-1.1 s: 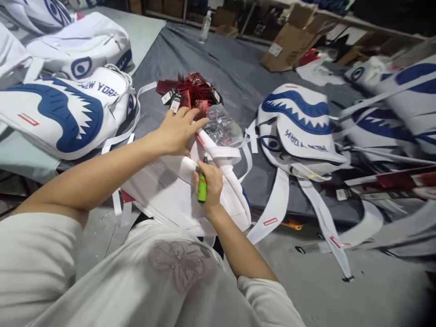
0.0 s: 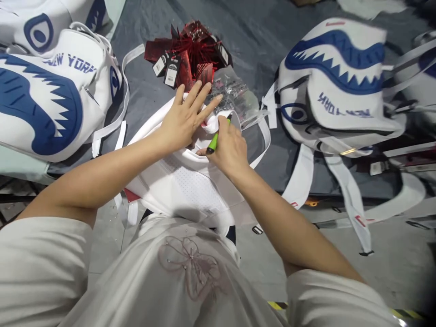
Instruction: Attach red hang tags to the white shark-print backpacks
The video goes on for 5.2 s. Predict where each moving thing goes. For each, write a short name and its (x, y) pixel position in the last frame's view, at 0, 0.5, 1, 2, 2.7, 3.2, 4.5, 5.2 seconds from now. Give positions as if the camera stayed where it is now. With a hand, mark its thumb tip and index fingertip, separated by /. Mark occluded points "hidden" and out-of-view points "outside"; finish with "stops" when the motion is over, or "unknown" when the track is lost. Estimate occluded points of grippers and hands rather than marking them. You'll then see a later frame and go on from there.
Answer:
white shark-print backpack: (187, 177) (196, 177) (197, 184) (195, 176) (194, 174) (190, 178) (189, 177) (196, 190)
green marker pen: (216, 139) (213, 138) (214, 138) (214, 153) (209, 154) (213, 155) (207, 154) (201, 165)
left hand: (207, 142)/(222, 97) (197, 138)/(214, 96) (193, 140)/(215, 98) (195, 136)/(213, 95) (197, 132)/(213, 99) (197, 131)/(213, 99) (194, 129)/(210, 101) (168, 149)/(201, 82)
right hand: (199, 144)/(217, 121) (209, 145)/(215, 119) (207, 141)/(215, 119) (209, 156)/(200, 152) (206, 155)/(196, 153) (205, 155)/(198, 149) (201, 153)/(196, 148) (193, 168)/(186, 161)

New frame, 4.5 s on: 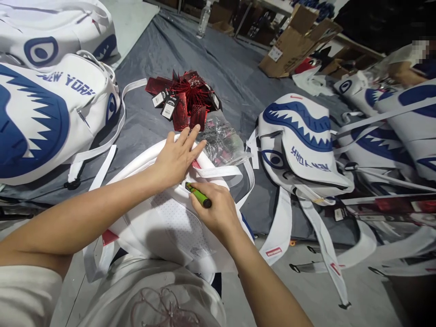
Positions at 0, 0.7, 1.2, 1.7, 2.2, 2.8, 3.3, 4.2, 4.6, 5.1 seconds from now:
white shark-print backpack: (177, 218) (185, 241) (185, 251) (187, 250) (182, 234) (181, 221) (182, 221) (169, 218) (173, 216) (173, 216)
green marker pen: (198, 194) (192, 212) (184, 212) (197, 208) (190, 157) (186, 147) (179, 138) (150, 139) stops
left hand: (187, 165)/(205, 143) (158, 187)/(200, 131) (154, 184)/(188, 133) (156, 176)/(173, 131) (161, 170)/(173, 128) (163, 167)/(177, 128) (160, 163)/(160, 135) (138, 181)/(130, 141) (135, 177)/(132, 142) (137, 176)/(126, 141)
right hand: (192, 194)/(188, 186) (184, 215)/(177, 205) (175, 216)/(170, 204) (181, 211)/(179, 191) (176, 178)/(180, 151) (179, 171)/(176, 143) (165, 165)/(167, 137) (144, 172)/(139, 144) (145, 169)/(140, 144) (146, 169)/(140, 143)

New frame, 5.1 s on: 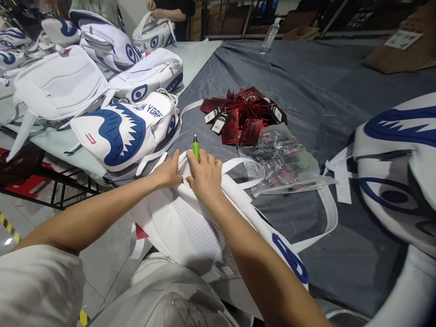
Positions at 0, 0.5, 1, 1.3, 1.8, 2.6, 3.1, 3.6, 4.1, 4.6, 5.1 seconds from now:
white shark-print backpack: (208, 225) (206, 224) (204, 228) (203, 225) (206, 226) (198, 223) (199, 225) (200, 225) (198, 221) (206, 225) (203, 224)
green marker pen: (196, 151) (196, 151) (202, 157) (203, 156) (203, 156) (203, 186) (199, 190) (199, 191) (198, 189) (299, 199) hidden
left hand: (181, 179)/(177, 150) (182, 178)/(180, 152) (183, 177)/(181, 153) (184, 177)/(181, 152) (186, 177)/(181, 155) (185, 177)/(181, 157) (184, 177)/(182, 159) (184, 176)/(182, 158) stops
right hand: (189, 175)/(188, 152) (193, 178)/(188, 153) (196, 182)/(193, 155) (200, 181)/(194, 155) (200, 179)/(193, 155) (192, 185)/(192, 182) (195, 193)/(191, 183) (194, 194)/(190, 184) (192, 193)/(188, 187) (305, 201)/(297, 194) (290, 189)/(288, 186)

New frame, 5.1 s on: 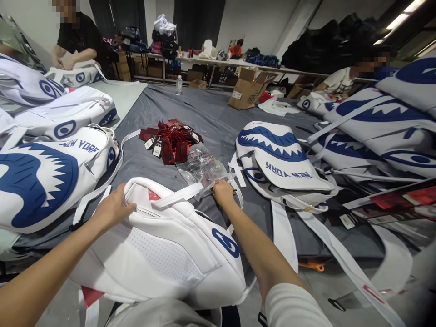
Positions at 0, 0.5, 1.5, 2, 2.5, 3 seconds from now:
white shark-print backpack: (163, 245) (161, 244) (140, 267) (140, 267) (151, 261) (144, 262)
green marker pen: hidden hidden (213, 268) (194, 253) (147, 229) (144, 225)
small black and red tag: hidden hidden (182, 246) (163, 249) hidden hidden
left hand: (132, 202)/(128, 185) (133, 202)/(128, 186) (181, 244)/(172, 238) (151, 258)/(151, 257) (118, 234)/(105, 214) (125, 233)/(108, 213)
right hand: (215, 188)/(214, 187) (214, 194)/(210, 193) (205, 243)/(194, 234) (176, 243)/(175, 246) (151, 231)/(145, 231) (144, 221)/(141, 220)

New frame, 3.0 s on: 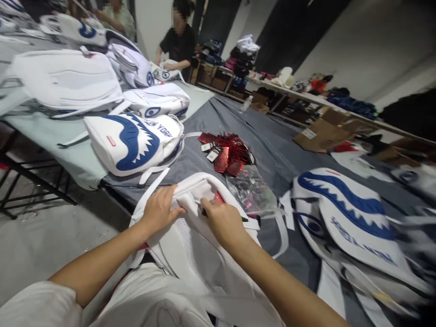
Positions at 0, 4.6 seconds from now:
white shark-print backpack: (194, 241) (408, 206)
green marker pen: (204, 212) (293, 276)
left hand: (185, 209)/(177, 188) (177, 42)/(152, 36)
right hand: (207, 208)/(200, 207) (279, 263)/(272, 259)

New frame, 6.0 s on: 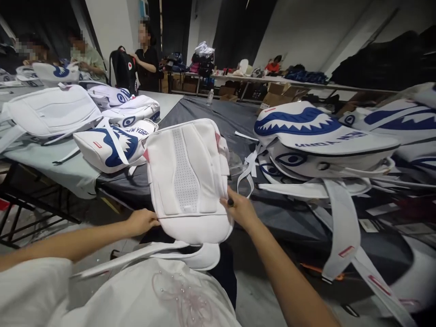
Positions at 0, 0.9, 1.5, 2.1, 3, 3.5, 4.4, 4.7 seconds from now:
green marker pen: (230, 202) (269, 228) (237, 211) (215, 192) (234, 177) (203, 148) (231, 172) (234, 172)
white shark-print backpack: (189, 186) (187, 176) (191, 195) (185, 187) (178, 184) (183, 183) (191, 180) (188, 182)
left hand: (165, 220)/(162, 220) (220, 189)/(212, 193) (196, 178)/(192, 170) (193, 177)/(193, 181) (192, 173)/(194, 168) (172, 146)/(176, 138) (212, 180)/(205, 173) (210, 183)/(208, 173)
right hand: (223, 198)/(220, 185) (244, 222)/(236, 212) (231, 209)/(227, 200) (216, 189)/(206, 187) (210, 183)/(209, 186) (177, 149)/(176, 153) (227, 172)/(226, 167) (222, 168)/(227, 170)

